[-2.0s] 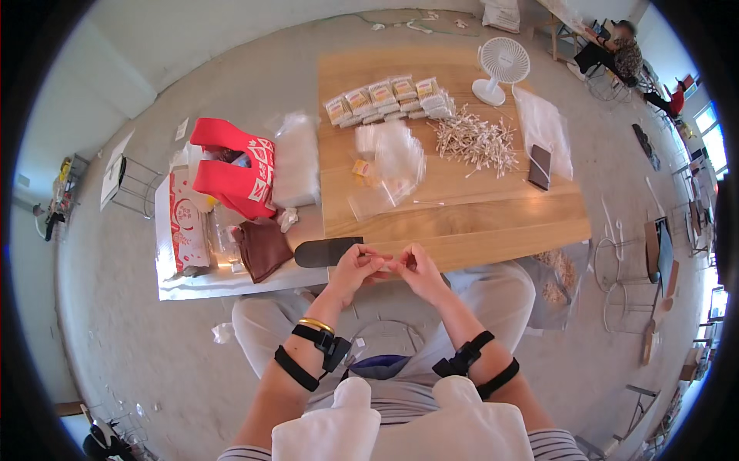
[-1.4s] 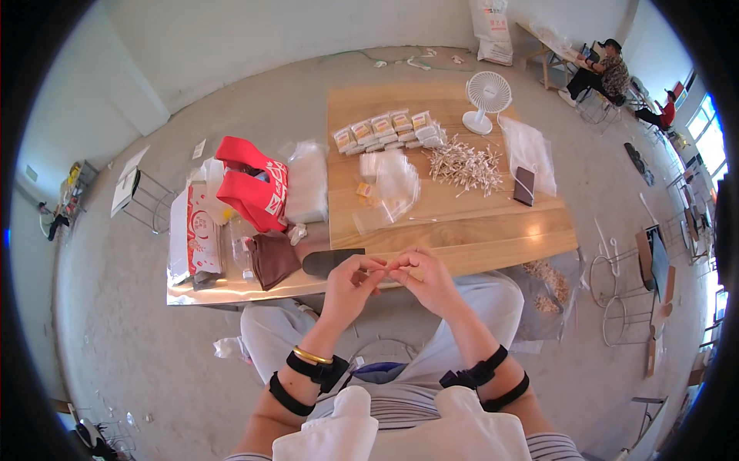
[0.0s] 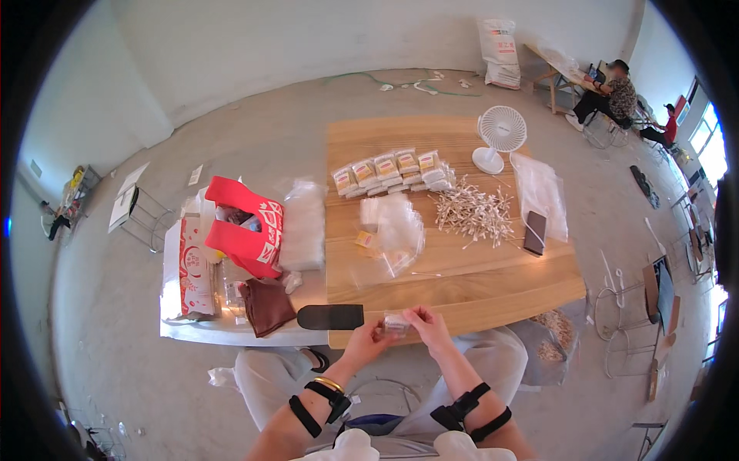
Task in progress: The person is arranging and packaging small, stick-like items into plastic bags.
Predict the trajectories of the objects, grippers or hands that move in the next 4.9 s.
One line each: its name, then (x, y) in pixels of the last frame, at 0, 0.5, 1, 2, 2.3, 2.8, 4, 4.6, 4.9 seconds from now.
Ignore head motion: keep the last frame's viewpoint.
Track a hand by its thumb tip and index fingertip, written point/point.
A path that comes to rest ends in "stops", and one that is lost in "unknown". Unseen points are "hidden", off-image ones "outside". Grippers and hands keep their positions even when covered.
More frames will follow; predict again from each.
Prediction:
filled packet of cotton swabs: (395, 325) (321, 183) (326, 184) (335, 187) stops
small clear plastic bag: (372, 273) (372, 273) (372, 273) (373, 270) (375, 299) (372, 352) (320, 373) (286, 319) (297, 317)
left hand: (392, 328)/(388, 323) (329, 182)/(327, 192) (368, 172)/(346, 174) (371, 279)/(360, 263) (370, 301)/(359, 298) (368, 342)/(362, 336) (342, 379)/(325, 347) (299, 332)/(290, 308) (309, 331)/(303, 301)
right hand: (403, 312)/(401, 316) (421, 307)/(424, 311) (419, 312)/(422, 313) (419, 309)/(423, 313) (411, 305)/(415, 305) (377, 334)/(382, 332) (339, 360)/(345, 361) (358, 350)/(361, 355) (367, 348)/(368, 352)

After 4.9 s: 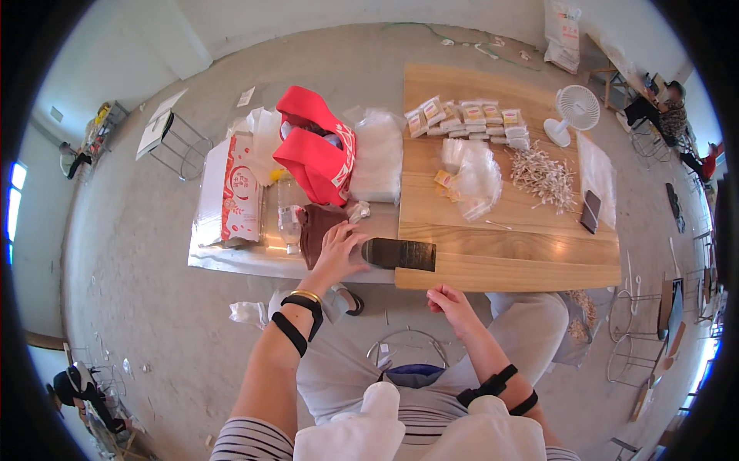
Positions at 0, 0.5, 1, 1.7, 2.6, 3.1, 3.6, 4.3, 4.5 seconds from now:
small clear plastic bag: (360, 250) (387, 251) stops
bunch of cotton swabs: hidden hidden hidden (526, 190) (504, 220) (501, 223) (498, 227) (485, 239) (478, 237)
left hand: (363, 268)/(363, 235) (389, 273)/(391, 236) (489, 279)/(488, 242) (482, 294)/(481, 255) (491, 281)/(495, 246) (493, 263)/(500, 230) (494, 261)/(505, 240) (480, 274)/(491, 247) (468, 277)/(480, 245)
right hand: (428, 291)/(427, 297) (433, 287)/(433, 290) (487, 237)/(488, 234) (506, 198)/(513, 187) (519, 220)/(524, 213) (511, 226)/(514, 220) (505, 230)/(501, 210) (535, 218)/(534, 208) (519, 233)/(519, 215)

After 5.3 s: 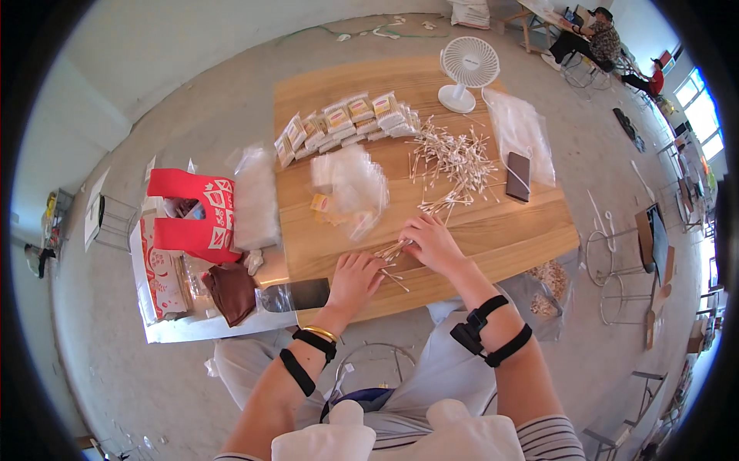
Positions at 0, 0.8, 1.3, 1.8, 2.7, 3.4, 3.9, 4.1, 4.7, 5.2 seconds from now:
bunch of cotton swabs: (388, 257) (393, 263) (394, 259) (387, 263) (378, 260) (376, 272) (375, 281) (375, 282) (375, 269) (377, 267)
left hand: (379, 279)/(383, 263) (391, 284)/(387, 251) (399, 279)/(382, 240) (390, 285)/(379, 249) (395, 289)/(373, 246) unknown
right hand: (407, 249)/(404, 242) (414, 279)/(417, 273) (409, 258)/(411, 249) (405, 272)/(404, 254) (415, 251)/(414, 239) (412, 250)/(411, 240) (411, 249)/(410, 240) (411, 249)/(410, 240) (411, 248)/(409, 241) (384, 249)/(381, 247)

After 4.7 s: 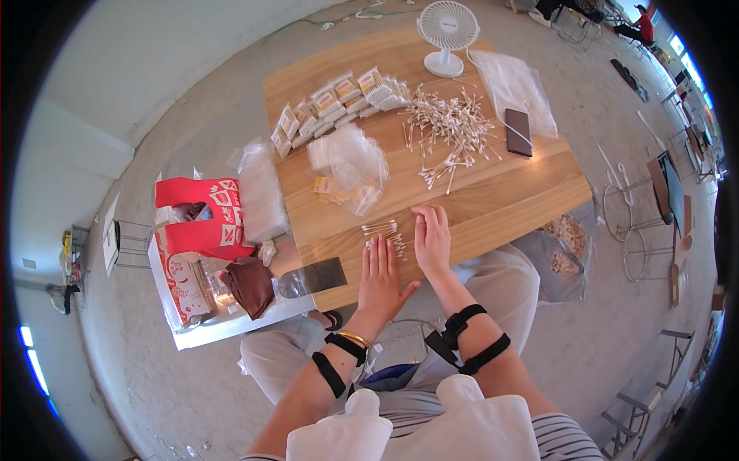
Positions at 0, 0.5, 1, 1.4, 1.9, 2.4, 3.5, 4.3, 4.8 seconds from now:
right hand: (418, 218)/(416, 210) (392, 222)/(389, 220) (396, 224)/(397, 220) (423, 204)/(425, 201) (401, 268)/(402, 222) (391, 268)/(388, 228) (417, 209)/(420, 204) (388, 268)/(390, 226) (390, 262)/(389, 225)

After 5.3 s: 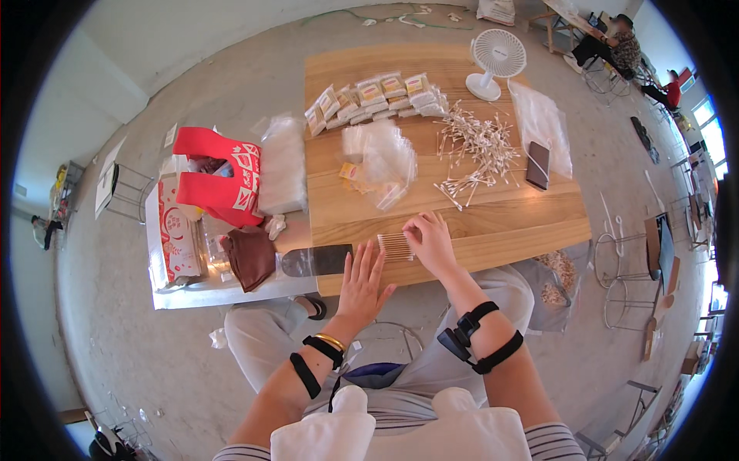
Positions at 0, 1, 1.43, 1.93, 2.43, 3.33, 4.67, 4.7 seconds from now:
left hand: (394, 284)/(382, 248) (358, 205)/(344, 183) (363, 265)/(363, 254) (377, 288)/(373, 260) (383, 287)/(376, 257) (387, 281)/(374, 248) (349, 202)/(334, 185) (341, 191)/(329, 179)
right hand: (408, 232)/(409, 229) (384, 268)/(397, 231) (384, 267)/(397, 230) (400, 260)/(404, 227) (402, 260)/(402, 229) unknown

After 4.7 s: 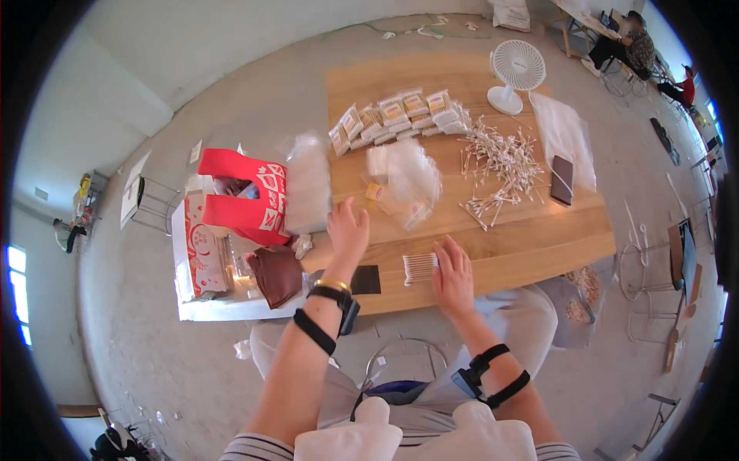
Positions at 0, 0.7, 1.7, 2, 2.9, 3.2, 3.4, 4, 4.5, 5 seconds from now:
small clear plastic bag: (315, 281) (315, 281) (315, 281) (315, 281) (315, 281) (315, 281) (320, 282) (321, 280) (314, 282) (336, 280)
bunch of cotton swabs: (420, 269) (420, 269) (422, 269) (420, 270) (410, 268) (409, 268) (400, 273) (346, 282) (330, 283) (329, 282)
yellow paper label: (374, 191) (358, 192) (417, 268) (416, 269) (410, 268) (411, 267) (399, 272) (348, 282) (332, 282) (331, 282)
left hand: (365, 211)/(352, 198) (349, 193)/(343, 190) (395, 272)/(386, 259) (407, 287)/(387, 254) (422, 286)/(393, 249) (412, 283)/(385, 251) (341, 282)/(328, 264) (342, 281)/(336, 277) (323, 270)/(320, 269) (314, 263)/(319, 272)
right hand: (435, 271)/(437, 243) (433, 269)/(433, 245) (413, 292)/(425, 256) (409, 284)/(421, 247) (416, 285)/(419, 249) (421, 283)/(422, 249) (410, 284)/(410, 253) (364, 291)/(362, 261) (343, 298)/(353, 257) (341, 298)/(356, 257)

